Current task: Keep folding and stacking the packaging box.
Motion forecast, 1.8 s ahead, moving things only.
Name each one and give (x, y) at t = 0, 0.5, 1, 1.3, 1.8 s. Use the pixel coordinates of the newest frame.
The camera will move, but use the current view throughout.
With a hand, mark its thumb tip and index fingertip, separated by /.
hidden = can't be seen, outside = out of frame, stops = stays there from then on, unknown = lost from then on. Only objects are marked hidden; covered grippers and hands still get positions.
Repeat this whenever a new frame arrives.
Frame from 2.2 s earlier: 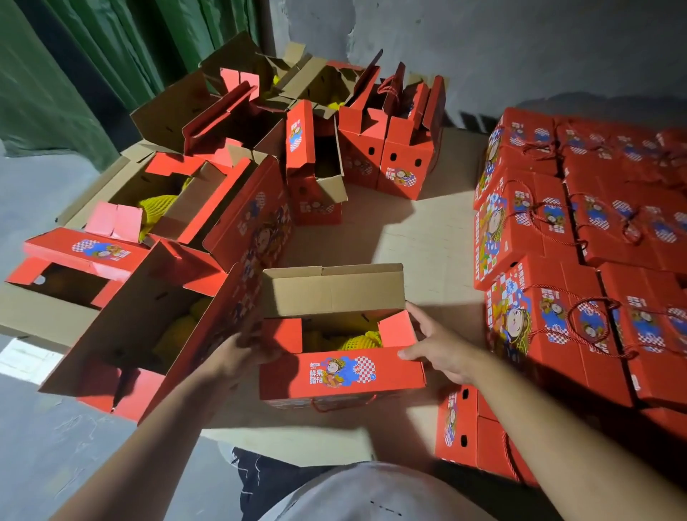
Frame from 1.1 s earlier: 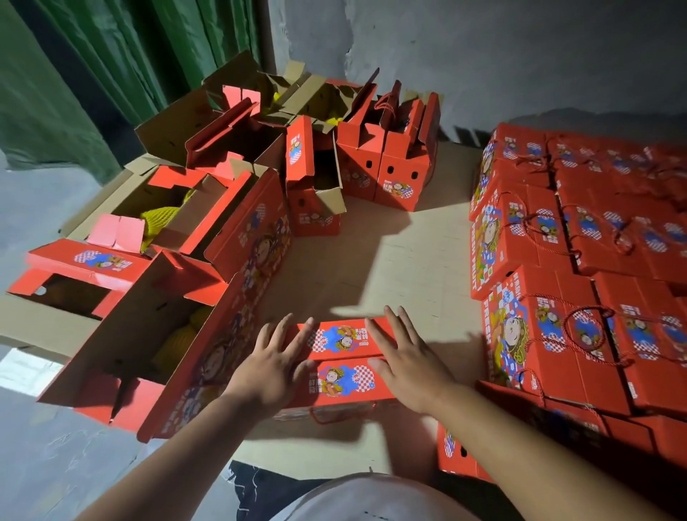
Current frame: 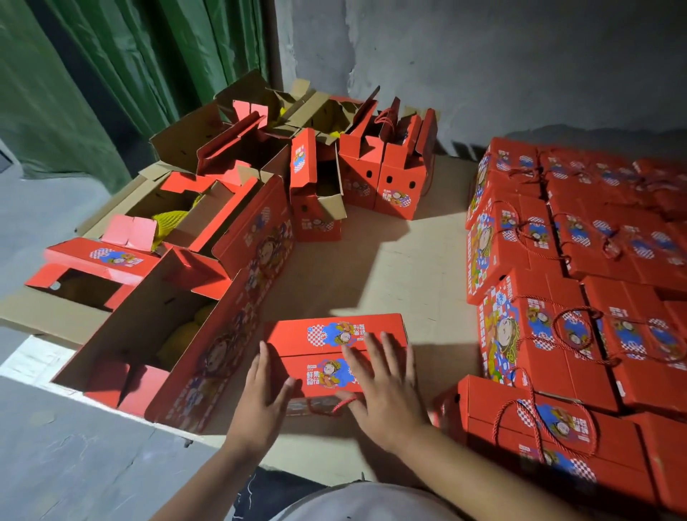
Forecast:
red cartoon gift box with rope handles: (337, 360) (338, 364) (337, 362) (353, 336) (438, 303)
left hand: (292, 378)/(263, 340) (295, 396)/(260, 348) (296, 397)/(266, 350) (306, 358)/(276, 318) (423, 303)/(408, 282)
right hand: (341, 396)/(348, 346) (337, 325)/(346, 305) (353, 321)/(336, 302) (365, 284)/(344, 274) (452, 260)/(438, 242)

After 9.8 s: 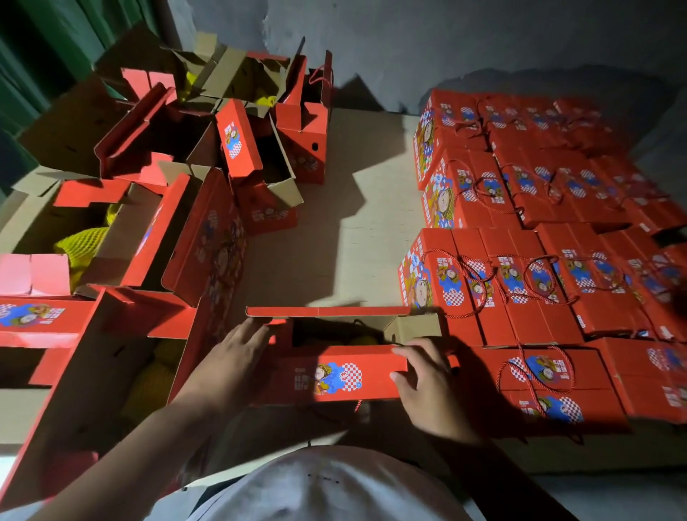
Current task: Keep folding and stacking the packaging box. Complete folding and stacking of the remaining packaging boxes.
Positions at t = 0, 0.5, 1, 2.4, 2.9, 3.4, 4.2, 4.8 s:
red cartoon gift box with rope handles: (341, 360) (333, 362) (330, 363) (322, 352) (325, 357) (329, 356) (334, 359) (334, 360)
left hand: (271, 374)/(278, 320) (250, 447)/(265, 372) (264, 418)/(276, 366) (268, 368)/(268, 301) (261, 370)/(269, 356) (260, 353)/(264, 287) (295, 356)/(304, 308) (300, 363)/(294, 317)
right hand: (393, 376)/(393, 352) (375, 398)/(378, 343) (378, 402)/(382, 347) (374, 366)/(387, 328) (385, 367)/(378, 347) (382, 357)/(406, 294) (366, 350)/(356, 312) (355, 375)/(360, 324)

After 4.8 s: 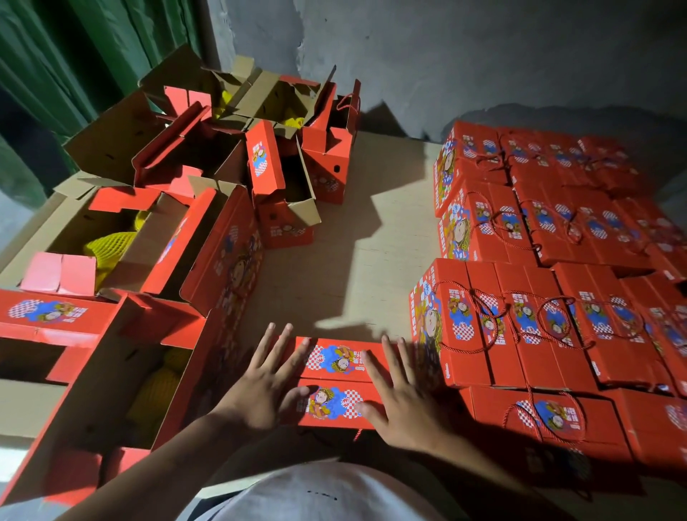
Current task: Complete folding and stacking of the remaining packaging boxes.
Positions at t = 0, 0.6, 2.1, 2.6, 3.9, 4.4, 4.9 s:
red cartoon gift box with rope handles: (338, 385) (334, 383) (358, 250) (403, 202) (428, 158) stops
red cartoon gift box with rope handles: (331, 147) (331, 147) (331, 147) (331, 147) (331, 147) (328, 141) (348, 147)
left hand: (305, 384)/(303, 337) (277, 361)/(282, 384) (326, 273)/(318, 257) (413, 228)/(386, 191) (376, 172)/(375, 176) (341, 169)/(318, 163) (360, 167)/(353, 174)
right hand: (359, 402)/(367, 350) (363, 447)/(374, 368) (367, 197)/(358, 182) (412, 135)/(409, 123) (431, 160)/(432, 142) (439, 201)/(439, 203) (436, 227)/(432, 211)

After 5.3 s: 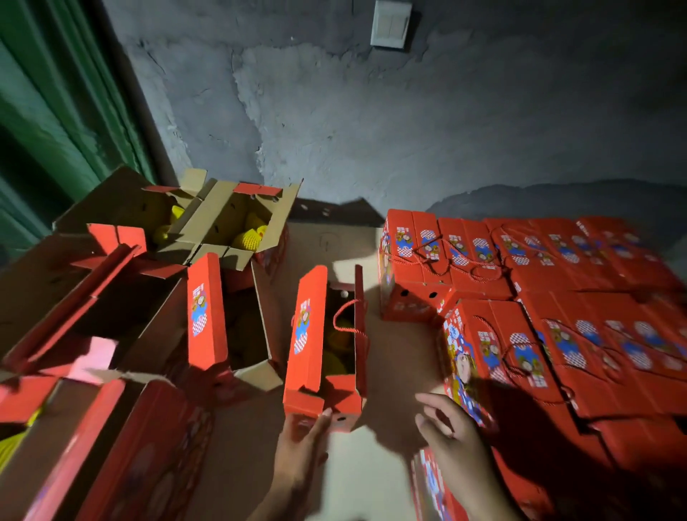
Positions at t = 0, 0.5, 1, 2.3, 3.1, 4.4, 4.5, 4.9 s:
red cartoon gift box with rope handles: (327, 346) outside outside outside outside outside stops
left hand: (332, 411)/(319, 402) outside outside outside outside outside outside outside
right hand: (417, 423)/(411, 403) outside outside outside outside outside outside outside

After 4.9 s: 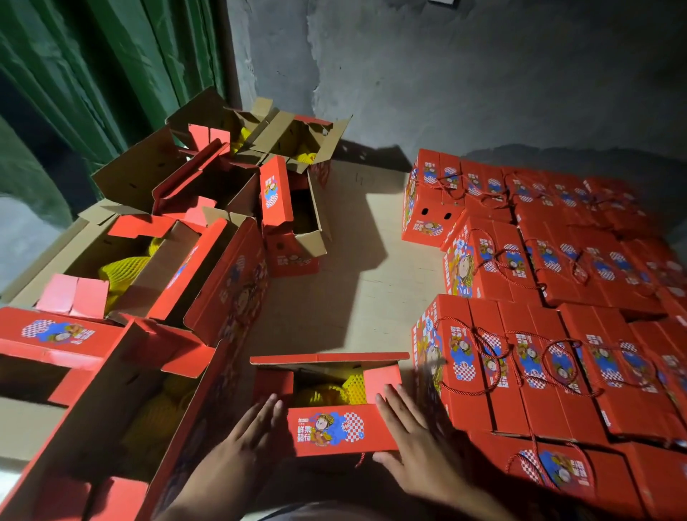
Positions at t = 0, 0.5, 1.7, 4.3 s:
red cartoon gift box with rope handles: (331, 406) (331, 408) (333, 409) (325, 392)
left hand: (284, 449)/(273, 414) (259, 398)/(260, 381) (310, 414)/(303, 364) (268, 435)/(269, 425)
right hand: (370, 460)/(377, 395) (389, 410)/(415, 358) (355, 417)/(362, 367) (320, 341)/(296, 332)

